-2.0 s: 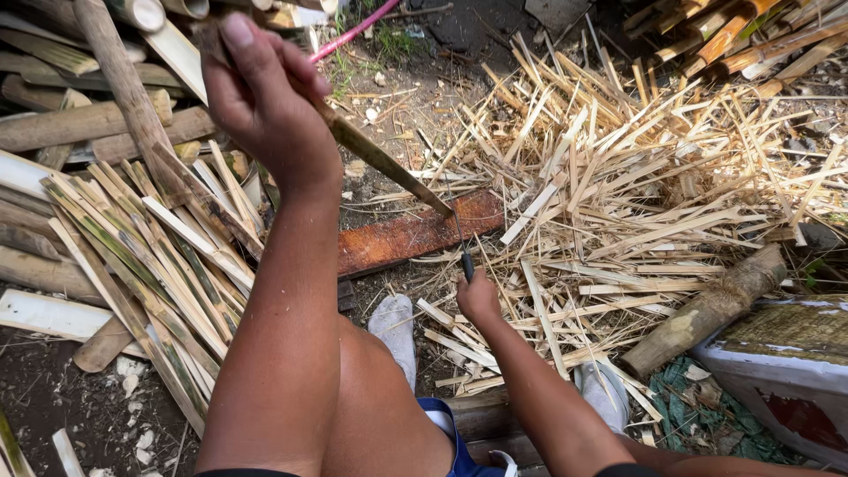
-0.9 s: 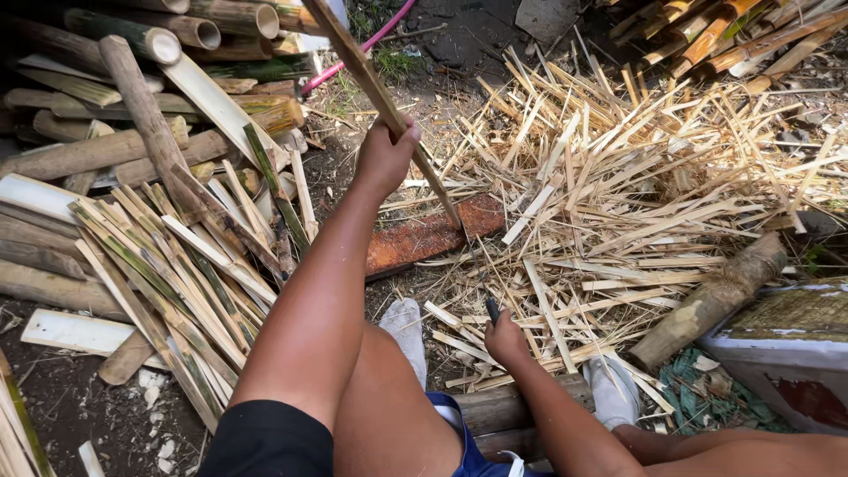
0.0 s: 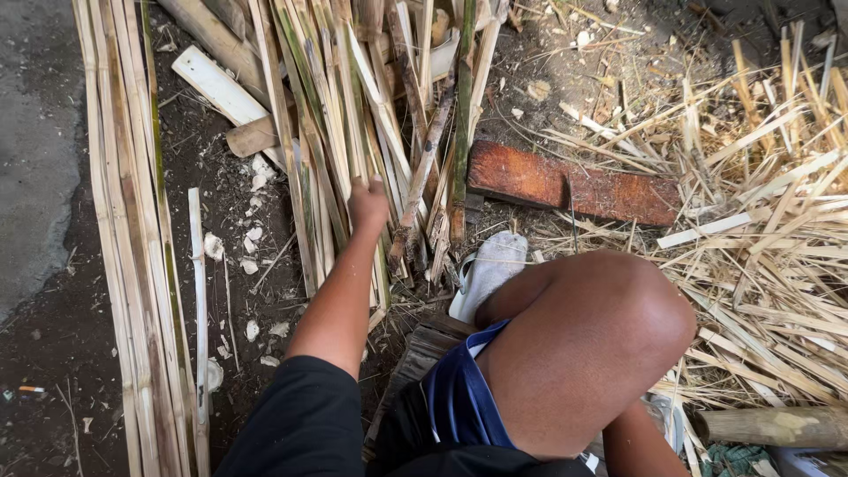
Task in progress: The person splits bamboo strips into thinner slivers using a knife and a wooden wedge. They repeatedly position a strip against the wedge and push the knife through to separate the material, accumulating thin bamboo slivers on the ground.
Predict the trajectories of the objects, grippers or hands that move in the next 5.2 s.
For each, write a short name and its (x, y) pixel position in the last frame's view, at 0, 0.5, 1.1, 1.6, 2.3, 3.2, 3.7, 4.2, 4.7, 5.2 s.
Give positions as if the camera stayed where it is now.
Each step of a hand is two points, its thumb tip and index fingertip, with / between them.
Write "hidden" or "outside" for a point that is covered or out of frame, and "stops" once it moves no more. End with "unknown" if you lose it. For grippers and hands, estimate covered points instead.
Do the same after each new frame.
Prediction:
long knife with dark handle: (572, 225) (582, 229) (608, 254) (632, 278) outside outside (794, 165) (761, 155) (703, 67) (690, 223)
brown bamboo strip with dark node: (424, 166) (437, 132) (465, 69) (755, 37) outside outside outside outside outside (824, 81)
left hand: (380, 180)/(361, 178) (437, 183)/(414, 179) (484, 159)/(475, 160) outside outside outside outside outside outside outside
right hand: (561, 313)/(572, 312) (564, 323)/(577, 321) (573, 330)/(589, 322) (619, 331)/(630, 335) outside outside/(846, 303) (749, 269)/(749, 277) (733, 253)/(738, 254) (692, 242)/(711, 230) (675, 237)/(679, 242)

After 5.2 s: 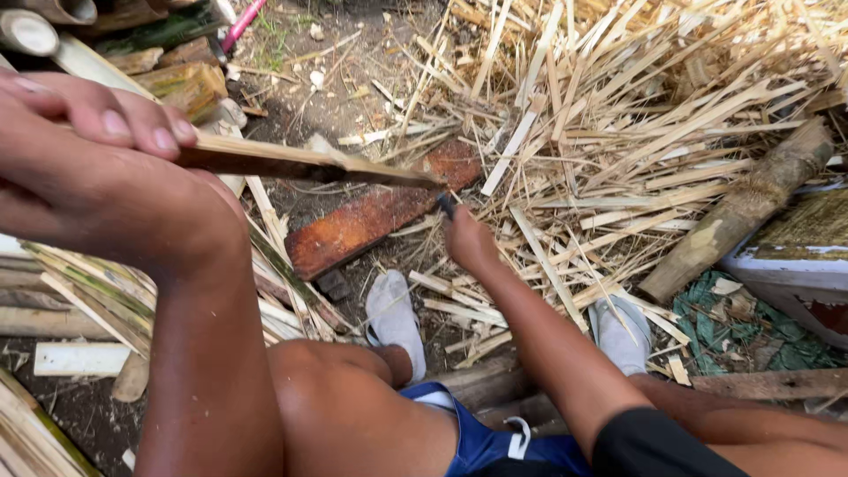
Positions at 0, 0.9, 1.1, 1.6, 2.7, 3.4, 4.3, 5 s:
long knife with dark handle: (440, 193) (458, 198) (463, 204) (346, 119) (340, 121) (345, 174) (405, 183) (421, 137)
brown bamboo strip with dark node: (265, 159) (236, 138) (217, 145) (252, 186) (270, 184) (250, 160) (241, 145) (253, 160)
left hand: (8, 102)/(79, 120) outside outside outside/(133, 139) (16, 108)/(146, 149) outside/(55, 117) outside/(53, 165) (44, 49)/(83, 61)
right hand: (437, 214)/(449, 211) (471, 248)/(485, 243) (477, 262)/(487, 244) (407, 277)/(415, 255) (407, 287)/(417, 250) (405, 249)/(414, 225) (435, 231)/(446, 212) (457, 250)/(465, 229)

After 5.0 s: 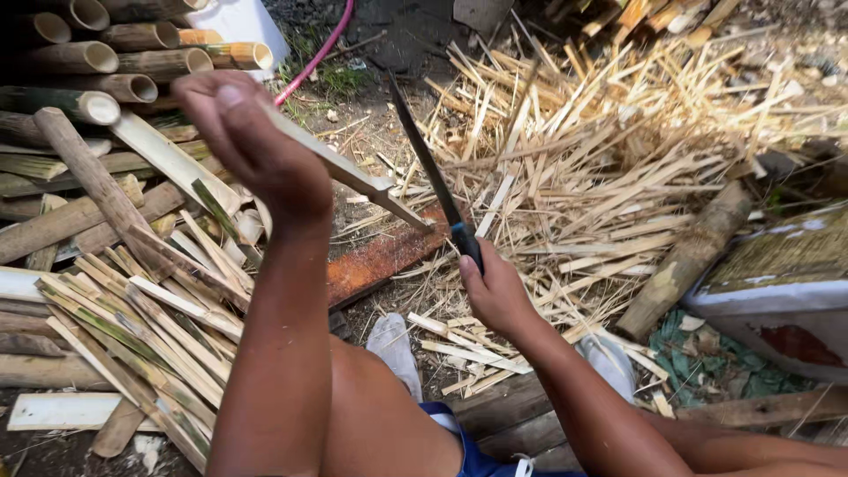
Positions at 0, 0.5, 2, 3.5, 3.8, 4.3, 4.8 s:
long knife with dark handle: (432, 172) (379, 147) (421, 240) (382, 208) (340, 178) (294, 210) (395, 246)
brown bamboo strip with dark node: (334, 164) (381, 227) (331, 187) (298, 189) (308, 175) (274, 191) (258, 202)
left hand: (233, 88)/(248, 97) (261, 109)/(284, 111) (230, 140)/(246, 138) (149, 136)/(180, 135) (164, 134)/(205, 138) (118, 159)/(162, 170) (65, 179)/(124, 195)
right hand: (461, 259)/(466, 246) (435, 275)/(441, 267) (440, 283)/(455, 284) (420, 267)/(432, 265) (400, 278)/(407, 261) (395, 282)/(396, 268) (408, 258)/(418, 256)

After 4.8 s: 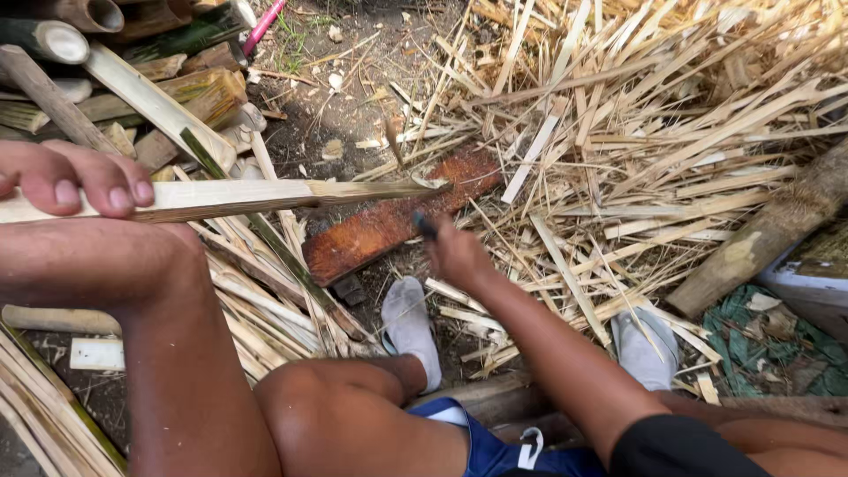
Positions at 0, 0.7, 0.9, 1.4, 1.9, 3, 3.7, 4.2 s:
long knife with dark handle: (416, 212) (440, 194) (379, 214) (466, 228) (364, 173) (430, 179) (369, 214) (451, 225)
brown bamboo strip with dark node: (232, 197) (250, 199) (245, 196) (226, 179) (265, 174) (238, 200) (241, 191) (239, 199)
left hand: outside/(56, 212) (20, 197)/(54, 222) (22, 197)/(69, 221) outside/(31, 166) (14, 147)/(124, 162) outside/(64, 204) outside/(87, 200) outside/(84, 204)
right hand: (430, 227)/(442, 223) (450, 225)/(462, 223) (429, 255)/(432, 234) (480, 280)/(493, 269) (391, 263)/(412, 262) (444, 241)/(462, 247) (407, 269)/(420, 261) (451, 248)/(461, 252)

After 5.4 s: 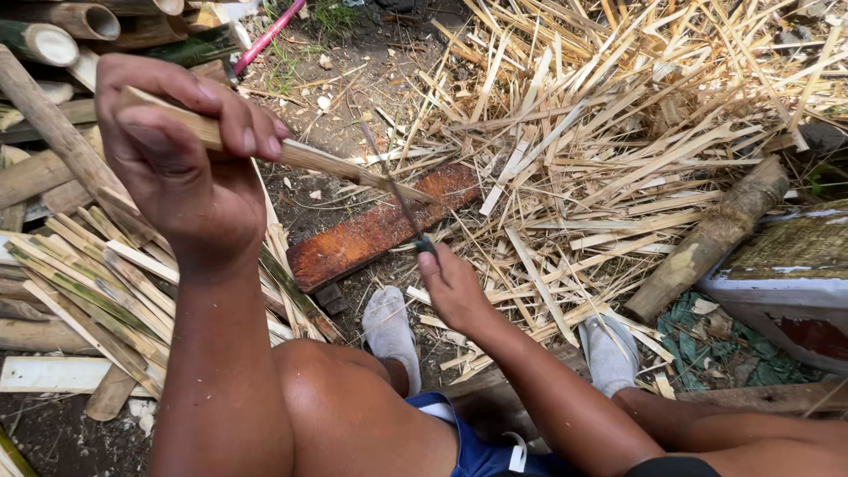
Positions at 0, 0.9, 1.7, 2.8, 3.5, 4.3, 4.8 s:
long knife with dark handle: (398, 196) (421, 207) (446, 232) (327, 190) (430, 237) (348, 181) (445, 233)
brown bamboo strip with dark node: (305, 156) (276, 150) (254, 146) (242, 168) (277, 168) (262, 166) (260, 174)
left hand: (141, 129)/(195, 114) (114, 112)/(182, 112) (59, 116)/(132, 117) (35, 109)/(109, 127) (85, 127)/(159, 144) (108, 109)/(105, 102) (93, 120)/(73, 108)
right hand: (425, 254)/(428, 271) (429, 232)/(439, 247) (449, 249)/(455, 261) (383, 270)/(390, 262) (428, 247)/(436, 261) (409, 267)/(415, 264) (443, 238)/(444, 257)

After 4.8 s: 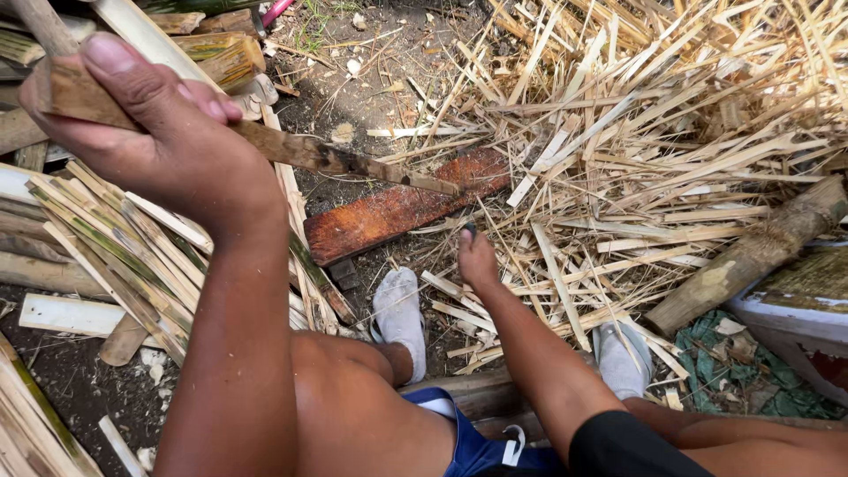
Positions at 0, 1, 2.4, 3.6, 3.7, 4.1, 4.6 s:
long knife with dark handle: (468, 223) (482, 223) (437, 173) (447, 178) (416, 152) (420, 205) (375, 143)
brown bamboo strip with dark node: (289, 150) (345, 151) (396, 140) (325, 146) (335, 154) (323, 160) (322, 154)
left hand: (120, 78)/(101, 63) (203, 142)/(216, 84) (198, 7)/(283, 73) (122, 45)/(217, 78) (144, 38)/(222, 80) (118, 37)/(204, 83) (121, 47)/(205, 84)
right hand: (464, 228)/(464, 247) (489, 264)/(492, 281) (465, 263)/(471, 252) (464, 262)/(473, 264) (446, 259)/(455, 252) (425, 262)/(439, 251) (421, 255)/(431, 235)

